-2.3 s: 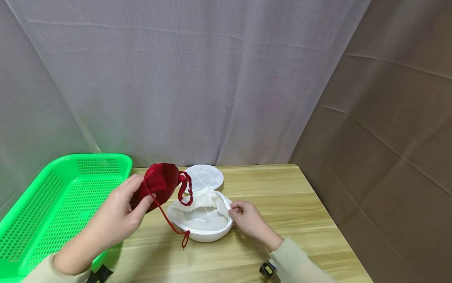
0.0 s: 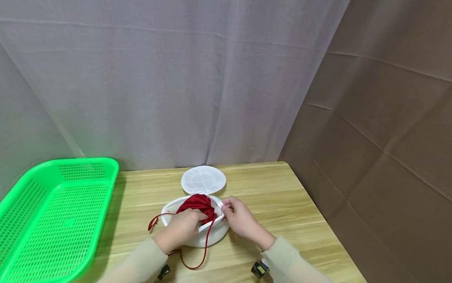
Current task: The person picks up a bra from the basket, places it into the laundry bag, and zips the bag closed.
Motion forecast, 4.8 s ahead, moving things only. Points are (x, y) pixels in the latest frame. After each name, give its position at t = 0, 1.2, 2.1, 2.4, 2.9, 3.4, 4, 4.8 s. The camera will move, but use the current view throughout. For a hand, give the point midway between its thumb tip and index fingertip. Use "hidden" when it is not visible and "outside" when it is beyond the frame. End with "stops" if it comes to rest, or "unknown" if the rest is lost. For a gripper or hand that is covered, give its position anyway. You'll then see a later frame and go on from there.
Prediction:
red bra: (198, 208) (198, 213) (190, 208) (184, 201) (190, 212) (188, 221) (181, 202) (184, 203)
white mesh laundry bag: (198, 219) (200, 220) (193, 215) (192, 204) (193, 221) (188, 224) (190, 213) (191, 214)
left hand: (212, 222) (186, 207) (180, 203) (173, 198) (186, 202) (191, 212) (177, 192) (177, 207)
right hand: (229, 206) (232, 209) (227, 206) (229, 202) (222, 204) (217, 205) (230, 198) (233, 197)

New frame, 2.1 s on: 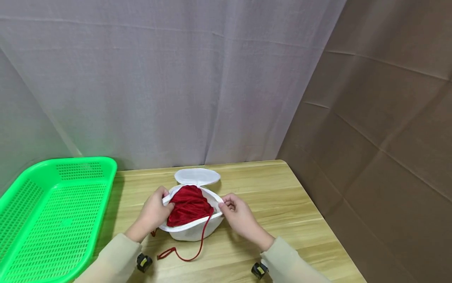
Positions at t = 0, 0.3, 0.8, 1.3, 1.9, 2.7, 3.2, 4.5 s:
red bra: (189, 207) (183, 200) (188, 211) (187, 219) (179, 201) (183, 202) stops
white mesh laundry bag: (192, 214) (190, 203) (191, 220) (187, 223) (189, 212) stops
left hand: (179, 202) (172, 197) (185, 201) (190, 211) (176, 191) (175, 206) (172, 219) (165, 215)
right hand: (226, 204) (227, 200) (220, 203) (216, 203) (228, 196) (231, 196) stops

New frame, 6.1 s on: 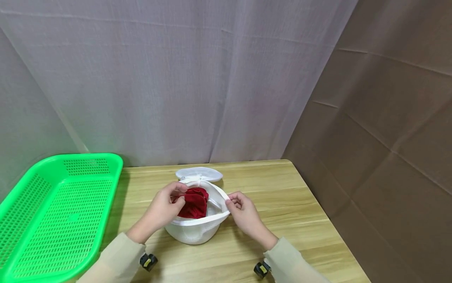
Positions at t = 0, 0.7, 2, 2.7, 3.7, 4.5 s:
red bra: (194, 203) (193, 212) stops
left hand: (194, 193) (180, 188) (179, 175) (182, 182) (183, 168) (182, 171)
right hand: (233, 200) (234, 200) (243, 198) (243, 200) stops

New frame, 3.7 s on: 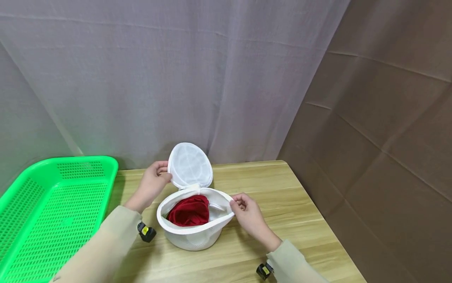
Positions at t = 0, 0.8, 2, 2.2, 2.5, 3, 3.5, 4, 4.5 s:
left hand: (179, 170) (178, 173) (177, 173) (173, 169) (172, 165) (179, 187) (184, 204) (186, 191) (192, 188)

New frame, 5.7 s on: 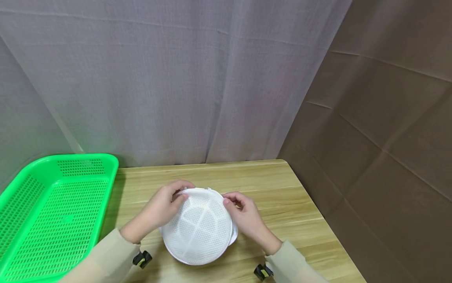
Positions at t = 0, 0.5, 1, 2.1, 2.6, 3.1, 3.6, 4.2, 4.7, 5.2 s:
white mesh laundry bag: (198, 226) (193, 240) (190, 240) (188, 239) (187, 238) (184, 230) (189, 236) (187, 241) (185, 238) (182, 235)
left hand: (199, 191) (205, 200) (205, 200) (203, 200) (198, 196) (188, 191) (201, 199) (202, 202) (198, 199) (195, 196)
right hand: (230, 199) (223, 203) (221, 207) (224, 211) (225, 210) (227, 211) (227, 207) (225, 209) stops

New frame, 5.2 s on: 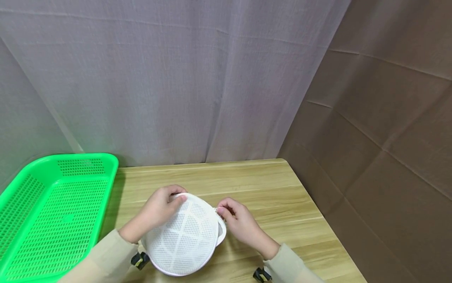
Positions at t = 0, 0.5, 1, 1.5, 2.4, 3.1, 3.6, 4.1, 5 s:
white mesh laundry bag: (182, 234) (179, 227) (180, 222) (194, 219) (190, 235) (187, 233) (185, 230) (184, 225) (189, 218)
left hand: (195, 195) (187, 190) (183, 185) (188, 187) (204, 196) (197, 193) (195, 190) (190, 186) (186, 183)
right hand: (224, 209) (226, 209) (229, 208) (240, 196) (229, 202) (229, 204) (230, 204) (232, 204) (235, 198)

